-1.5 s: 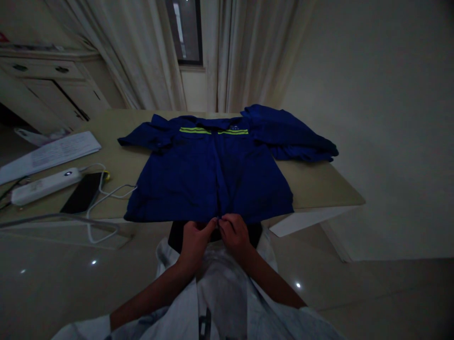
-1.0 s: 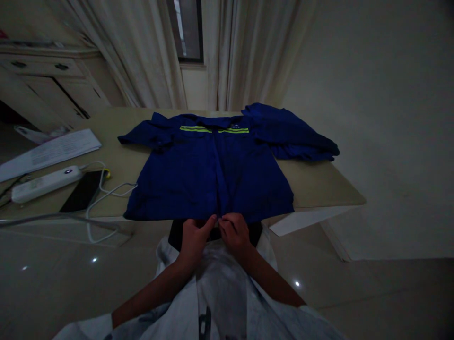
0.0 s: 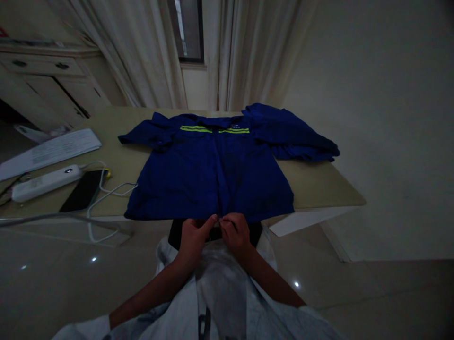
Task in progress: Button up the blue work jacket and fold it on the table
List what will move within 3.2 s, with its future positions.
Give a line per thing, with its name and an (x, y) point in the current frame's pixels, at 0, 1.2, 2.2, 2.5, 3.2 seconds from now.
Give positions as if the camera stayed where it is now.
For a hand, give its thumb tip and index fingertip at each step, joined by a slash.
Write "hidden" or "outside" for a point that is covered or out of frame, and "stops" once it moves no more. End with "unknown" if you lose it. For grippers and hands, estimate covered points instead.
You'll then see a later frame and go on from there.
left hand: (218, 215)/(211, 226) (214, 215)/(207, 231) (215, 217)/(207, 234) stops

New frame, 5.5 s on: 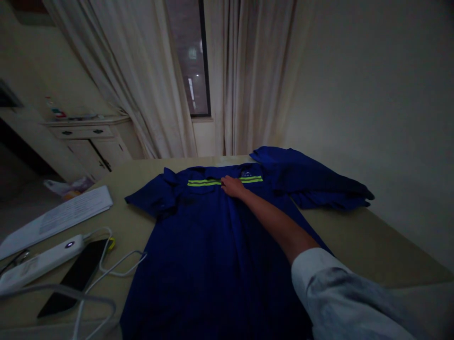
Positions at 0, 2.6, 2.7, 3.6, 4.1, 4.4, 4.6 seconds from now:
blue work jacket with yellow stripes: (226, 236) (233, 227) (234, 226) (238, 223) (232, 228) stops
right hand: (222, 186)/(221, 182) (225, 223)/(227, 204) (225, 224)/(226, 204) (220, 238)/(219, 211) (218, 243)/(217, 217) (218, 240)/(218, 215) (224, 227)/(220, 214)

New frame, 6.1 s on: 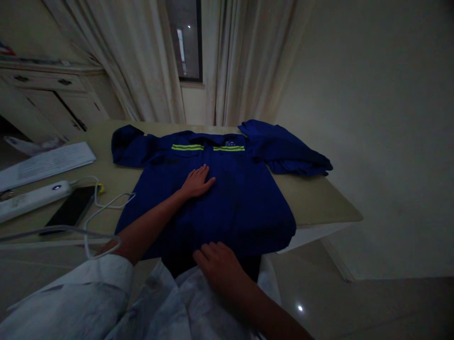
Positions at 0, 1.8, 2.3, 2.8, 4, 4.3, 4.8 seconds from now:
right hand: (201, 261)/(199, 259) (217, 209)/(215, 200) (235, 178)/(238, 167) (248, 147)/(247, 142) (308, 142)/(316, 138) (230, 148)/(230, 135) (229, 149)/(233, 145)

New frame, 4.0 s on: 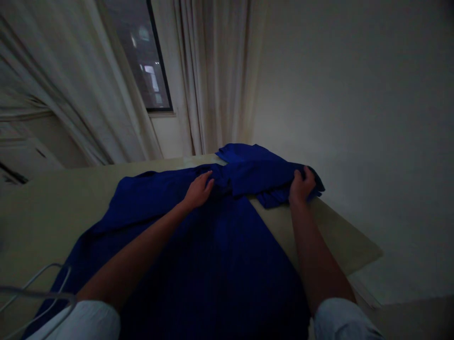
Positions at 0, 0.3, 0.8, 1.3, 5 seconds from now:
blue work jacket with yellow stripes: (192, 246) (190, 250) (180, 250) (184, 245) (222, 258)
left hand: (213, 180)/(212, 172) (152, 169)/(169, 168) unknown
right hand: (292, 166)/(299, 159) (206, 190)/(203, 174) (206, 189)/(211, 181) (221, 167)/(231, 155) (304, 225)/(310, 190)

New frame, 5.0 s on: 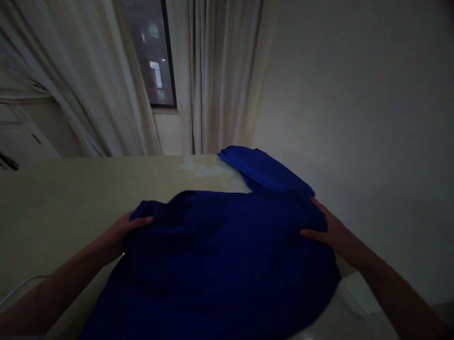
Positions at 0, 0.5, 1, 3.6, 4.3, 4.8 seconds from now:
blue work jacket with yellow stripes: (223, 255) (278, 161) (270, 174) (198, 171) (89, 168) (90, 172)
stack of folded blue garments: (268, 173) (268, 173) (268, 173) (194, 188) (87, 184) (93, 181)
left hand: (155, 219)/(156, 214) (264, 239)/(260, 222) (260, 250)/(266, 246) (165, 183)/(163, 182) (154, 178)/(153, 169) (165, 166)/(162, 170)
right hand: (302, 229)/(308, 196) (272, 132)/(276, 122) (261, 201)/(259, 180) (230, 179)/(231, 169) (192, 210)/(191, 190) (221, 186)/(217, 189)

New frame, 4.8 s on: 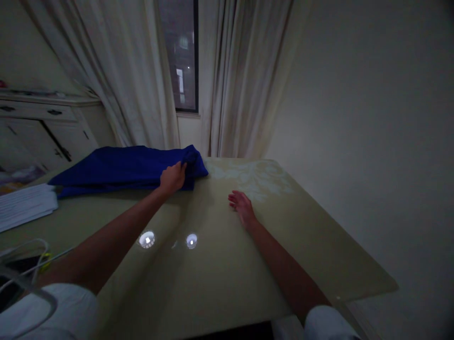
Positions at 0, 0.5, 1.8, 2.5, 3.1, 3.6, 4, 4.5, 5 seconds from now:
blue work jacket with yellow stripes: (131, 167) (225, 235) (219, 248) (218, 242) (224, 239) (219, 235) (215, 233) (210, 233) (210, 232)
left hand: (189, 166)/(185, 170) (193, 196)/(182, 185) (204, 209)/(206, 210) (210, 206)/(210, 206) (199, 158)/(197, 160) unknown
right hand: (237, 189)/(233, 192) (275, 204)/(282, 199) (233, 201)/(233, 194) (302, 186)/(305, 176) (317, 199)/(329, 193) (269, 196)/(273, 190) (263, 200)/(265, 193) (260, 200)/(262, 194) (259, 200)/(261, 194)

